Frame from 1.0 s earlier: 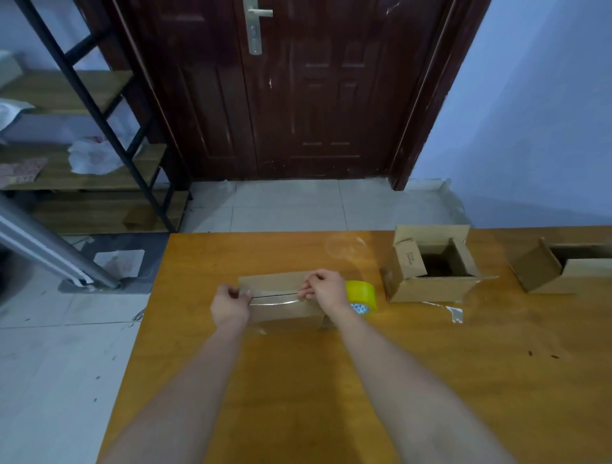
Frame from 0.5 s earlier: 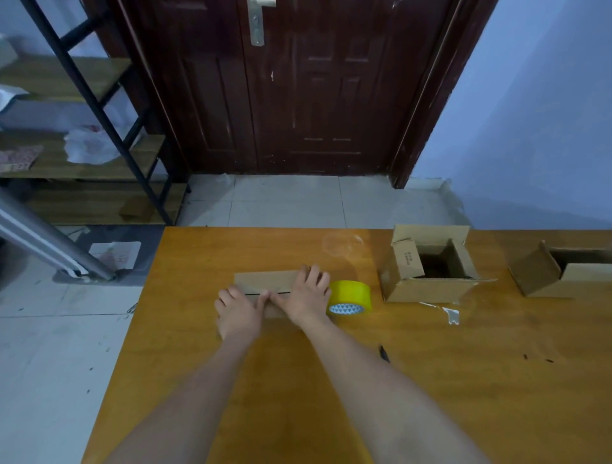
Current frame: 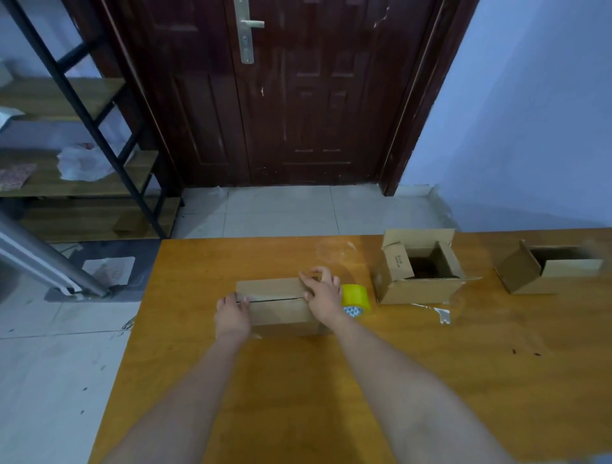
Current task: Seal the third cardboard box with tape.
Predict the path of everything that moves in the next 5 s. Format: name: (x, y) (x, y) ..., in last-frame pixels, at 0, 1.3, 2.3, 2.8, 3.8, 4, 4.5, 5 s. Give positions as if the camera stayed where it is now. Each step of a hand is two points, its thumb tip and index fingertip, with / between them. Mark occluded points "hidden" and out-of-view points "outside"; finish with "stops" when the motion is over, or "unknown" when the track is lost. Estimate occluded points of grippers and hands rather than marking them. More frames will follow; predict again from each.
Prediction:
brown cardboard box with taped seam: (277, 305) (279, 304) (275, 305) (266, 304) stops
yellow tape roll: (354, 300) (354, 300) (354, 300) (354, 300) (354, 300) (354, 300) (354, 300) (331, 300)
black pen-shaped cutter: (388, 371) (388, 371) (383, 296) (333, 299) (330, 333) (330, 346) (340, 370) (340, 370)
left hand: (243, 297)/(234, 296) (303, 303)/(298, 282) (300, 304)/(293, 282) (292, 305)/(285, 285) stops
right hand: (307, 291)/(297, 274) (380, 359)/(386, 363) (380, 309)/(377, 296) (330, 303)/(341, 318) (327, 331)/(346, 332) (337, 341)/(345, 353) (347, 333)/(350, 331) (320, 285)/(321, 276)

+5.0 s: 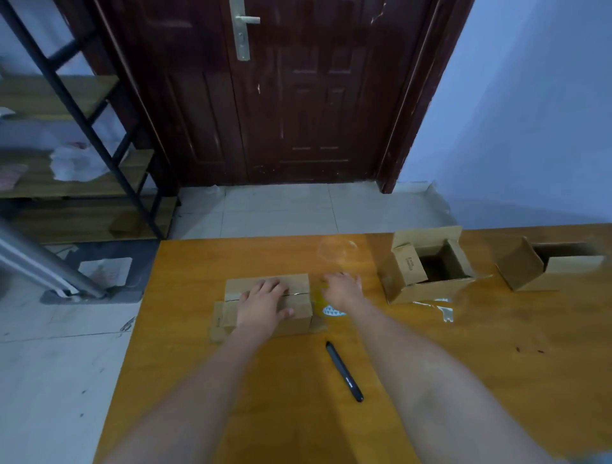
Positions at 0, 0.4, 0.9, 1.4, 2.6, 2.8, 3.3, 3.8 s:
brown cardboard box with taped seam: (269, 304) (267, 304) (255, 306) stops
yellow tape roll: (337, 301) (335, 300) (338, 301) (357, 305) (375, 334) stops
left hand: (293, 305)/(287, 283) (292, 306)/(287, 283) (278, 307)/(273, 283) (278, 308)/(273, 284) (220, 300)/(211, 286) (219, 307)/(212, 295) (223, 306)/(215, 301) (231, 296)/(217, 303)
right hand: (323, 285)/(324, 276) (317, 287)/(320, 287) (324, 288)/(326, 282) (360, 300)/(358, 292) (291, 287)/(289, 288) (298, 292)/(292, 286) (299, 295)/(292, 295) (288, 297)/(286, 300)

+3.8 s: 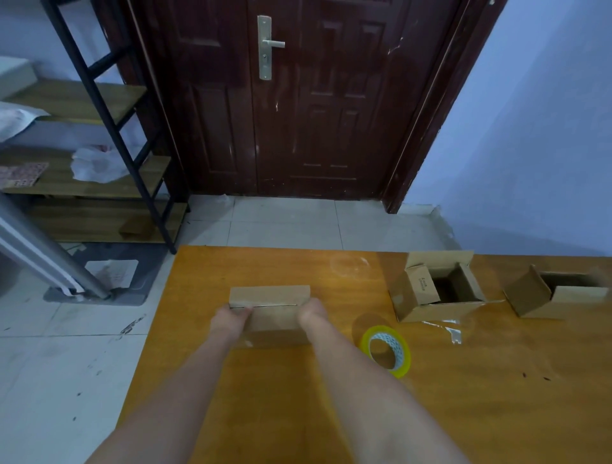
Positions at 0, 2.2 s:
brown cardboard box with taped seam: (272, 315) (294, 305)
left hand: (250, 304)/(234, 310) (271, 335)/(244, 315)
right hand: (305, 308)/(301, 311) (343, 319)/(339, 311)

